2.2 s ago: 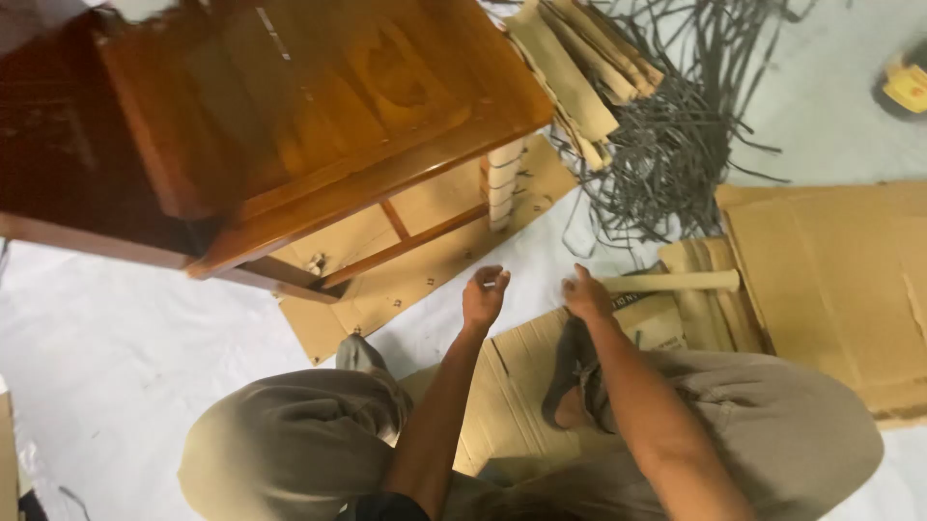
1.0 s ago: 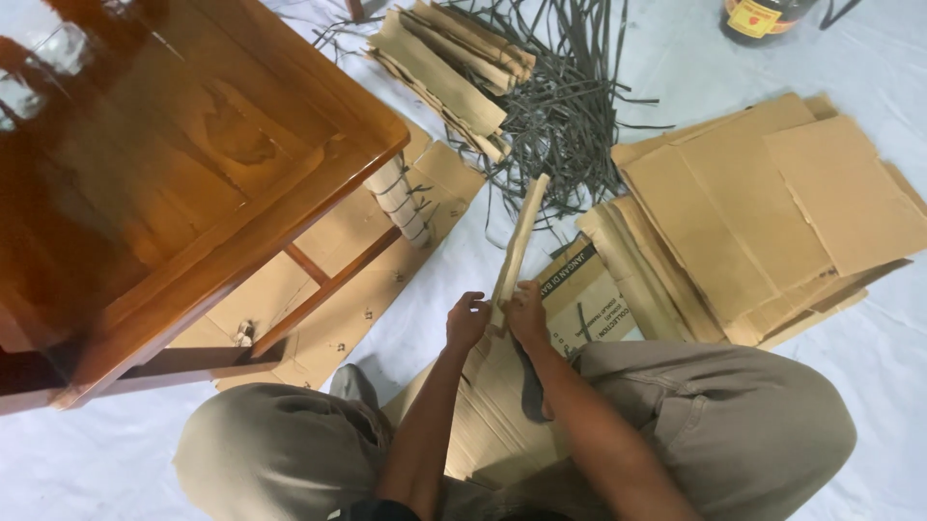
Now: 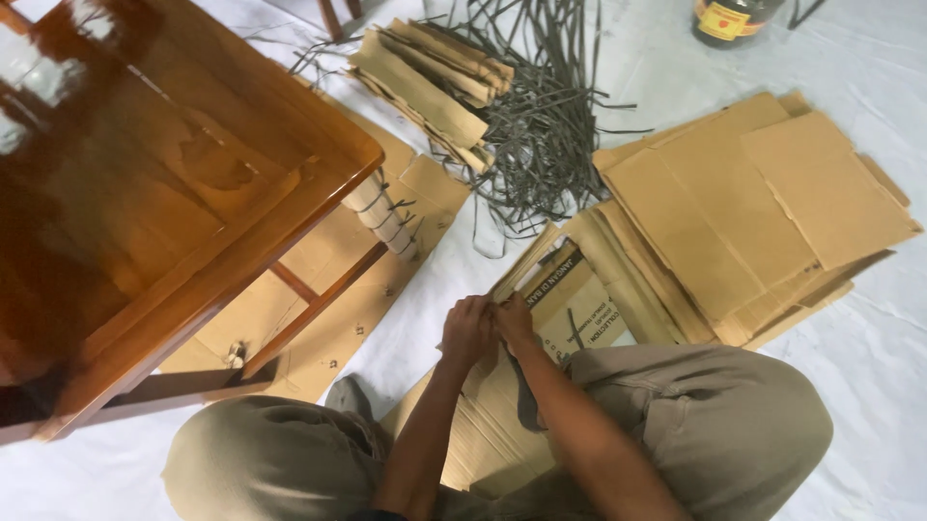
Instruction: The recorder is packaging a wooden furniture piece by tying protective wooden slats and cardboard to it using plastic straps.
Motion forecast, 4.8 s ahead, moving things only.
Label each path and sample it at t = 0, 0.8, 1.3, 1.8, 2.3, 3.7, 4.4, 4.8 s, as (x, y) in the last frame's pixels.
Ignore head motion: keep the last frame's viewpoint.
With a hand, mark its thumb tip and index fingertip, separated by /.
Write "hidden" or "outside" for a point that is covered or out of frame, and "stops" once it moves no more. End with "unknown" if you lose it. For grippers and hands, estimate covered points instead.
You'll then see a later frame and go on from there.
folded brown cardboard strip: (510, 279) (346, 313) (286, 315) (292, 314) (303, 306) (310, 303) stops
black plastic strap: hidden hidden hidden hidden hidden (494, 245) (472, 275) (436, 304)
left hand: (487, 316)/(491, 301) (335, 355)/(340, 331) (274, 343)/(276, 331) (279, 327)/(277, 314) (280, 338)/(289, 340) (447, 314)/(442, 311) (454, 311)/(450, 308) (443, 302)/(444, 303)
right hand: (490, 302)/(503, 300) (374, 298)/(383, 287) (339, 291)/(352, 277) (345, 269)/(357, 271) (354, 256)/(364, 267) (490, 270)/(496, 261) (477, 297)/(469, 291) (452, 322)/(446, 323)

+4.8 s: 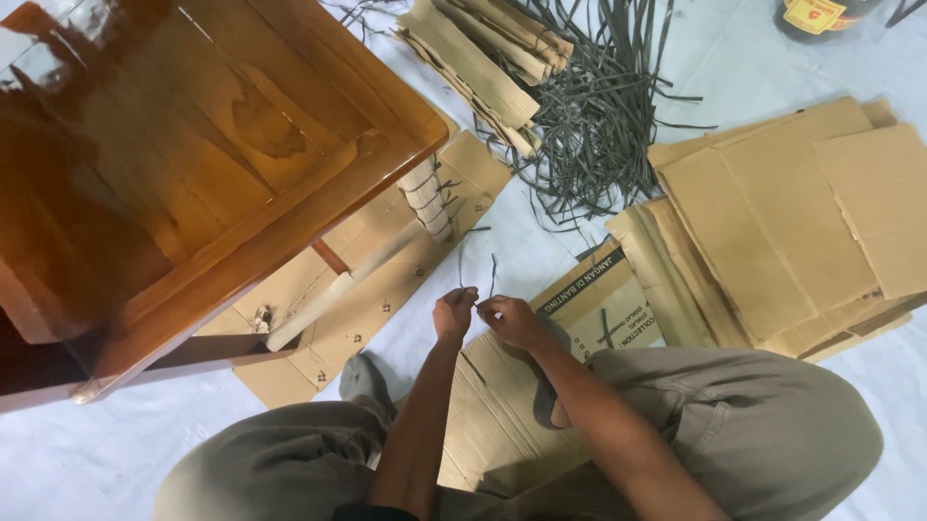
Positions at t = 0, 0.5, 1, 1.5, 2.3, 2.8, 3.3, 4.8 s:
black plastic strap: (468, 292) (470, 285) (463, 271) (427, 324) (469, 275) (491, 280) (520, 259) (416, 274)
left hand: (474, 291)/(474, 292) (470, 285)/(479, 295) (436, 280)/(444, 289) (379, 273)/(390, 267) (479, 295)/(485, 295) (440, 301)/(448, 313) (393, 311)/(400, 316) (386, 226)/(384, 236)
right hand: (484, 314)/(477, 313) (493, 277)/(497, 258) (510, 266)/(515, 261) (580, 279)/(586, 272) (473, 266)/(472, 264) (530, 243)/(532, 237) (521, 244)/(523, 234) (411, 234)/(413, 236)

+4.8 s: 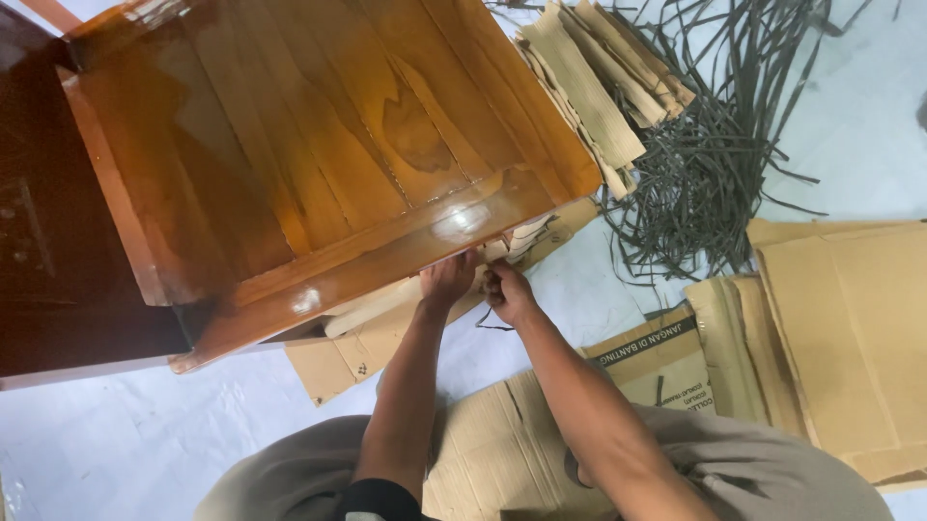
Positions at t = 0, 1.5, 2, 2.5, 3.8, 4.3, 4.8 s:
black plastic strap: (488, 305) (474, 254) (484, 258) (483, 261) (490, 267) (482, 276) (488, 262)
left hand: (468, 250)/(464, 259) (472, 253)/(461, 258) (472, 256)/(470, 256) (475, 252)/(465, 262) (483, 260)/(482, 253) stops
right hand: (491, 263)/(493, 265) (480, 235)/(480, 242) (526, 273)/(511, 271) (480, 275)/(486, 261) (482, 283)/(484, 279) (481, 276)/(474, 272) (491, 264)/(488, 260)

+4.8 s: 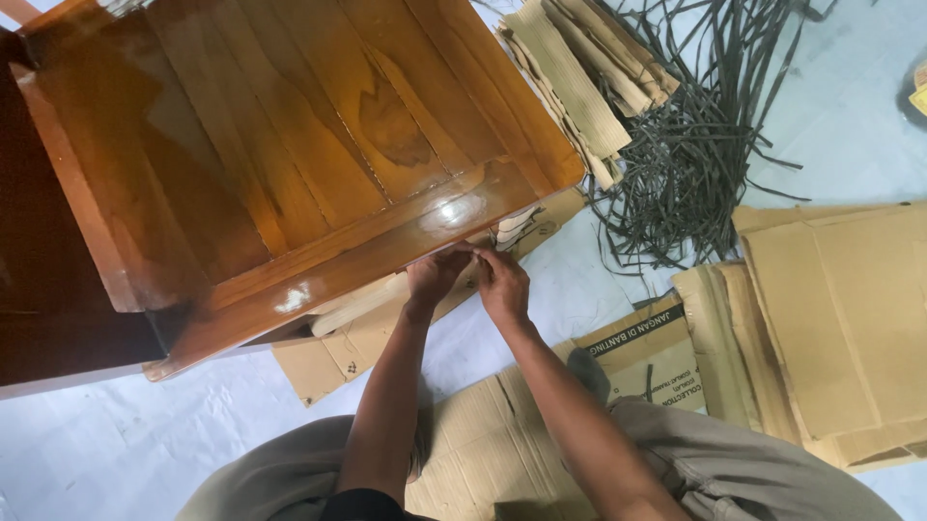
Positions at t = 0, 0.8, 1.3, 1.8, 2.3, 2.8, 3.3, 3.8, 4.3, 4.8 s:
left hand: (472, 255)/(471, 250) (481, 257)/(472, 253) (479, 256)/(469, 259) (460, 249)/(458, 253) (460, 254)/(465, 260) (469, 251)/(464, 255) (442, 243)/(455, 240) (439, 244)/(449, 243) (449, 246)/(467, 248) (450, 248)/(467, 252)
right hand: (478, 257)/(474, 252) (483, 260)/(481, 254) (478, 264)/(476, 261) (479, 255)/(477, 257) (477, 254)/(478, 254) (478, 251)/(479, 255) (480, 261)/(483, 266) (480, 268)/(485, 272) (464, 264)/(465, 250) (471, 257)/(474, 253)

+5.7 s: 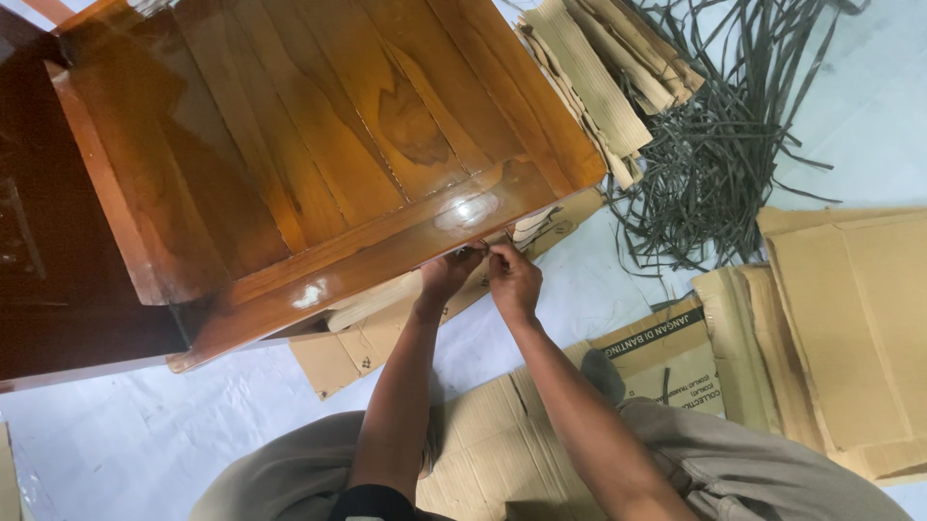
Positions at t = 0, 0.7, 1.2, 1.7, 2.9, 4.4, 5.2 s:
black plastic strap: hidden hidden hidden hidden hidden (623, 232) (576, 271)
left hand: (475, 247)/(480, 252) (469, 245)/(479, 250) (478, 243)/(465, 262) (475, 237)/(465, 258) (499, 252)/(473, 250) (494, 254)/(486, 245) (489, 267)/(474, 229)
right hand: (495, 255)/(490, 252) (488, 259)/(486, 255) (484, 257)/(482, 249) (480, 262)/(484, 260) (520, 298)/(520, 297) (621, 248)/(629, 228) (528, 323)/(524, 305)

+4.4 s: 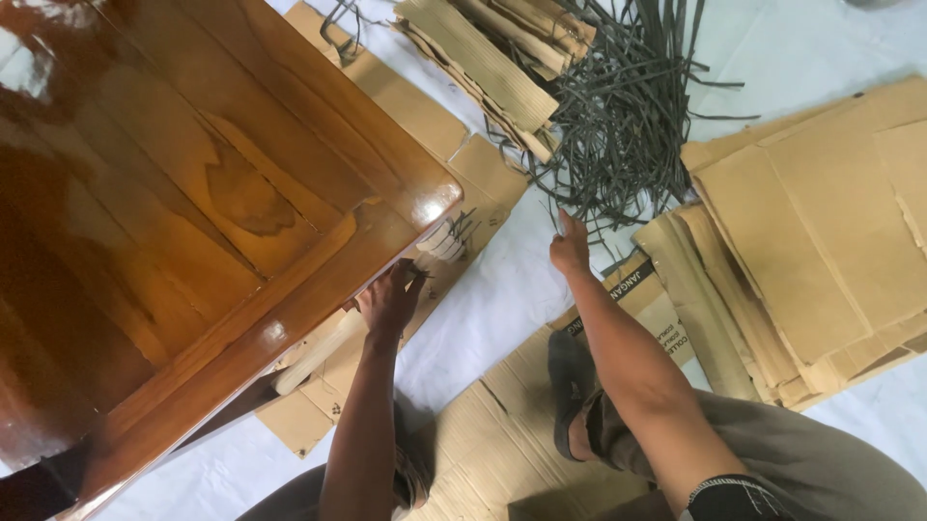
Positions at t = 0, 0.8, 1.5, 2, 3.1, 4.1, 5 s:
folded brown cardboard strip: (352, 323) (352, 323) (352, 323) (352, 323) (335, 321) (326, 324) (332, 319)
black plastic strap: (556, 214) (509, 272) (451, 289) (445, 389) (374, 366) (359, 314) (347, 299)
left hand: (423, 276)/(413, 269) (420, 292)/(389, 260) (423, 348)/(430, 349) (386, 367)/(388, 366) (348, 301)/(340, 310) (339, 309)/(337, 309) (350, 302)/(346, 299)
right hand: (557, 232)/(561, 208) (475, 336)/(468, 319) (448, 339)/(441, 333) (446, 324)/(449, 331) (366, 314)/(363, 296) (370, 318)/(373, 318) (368, 264)/(360, 270)

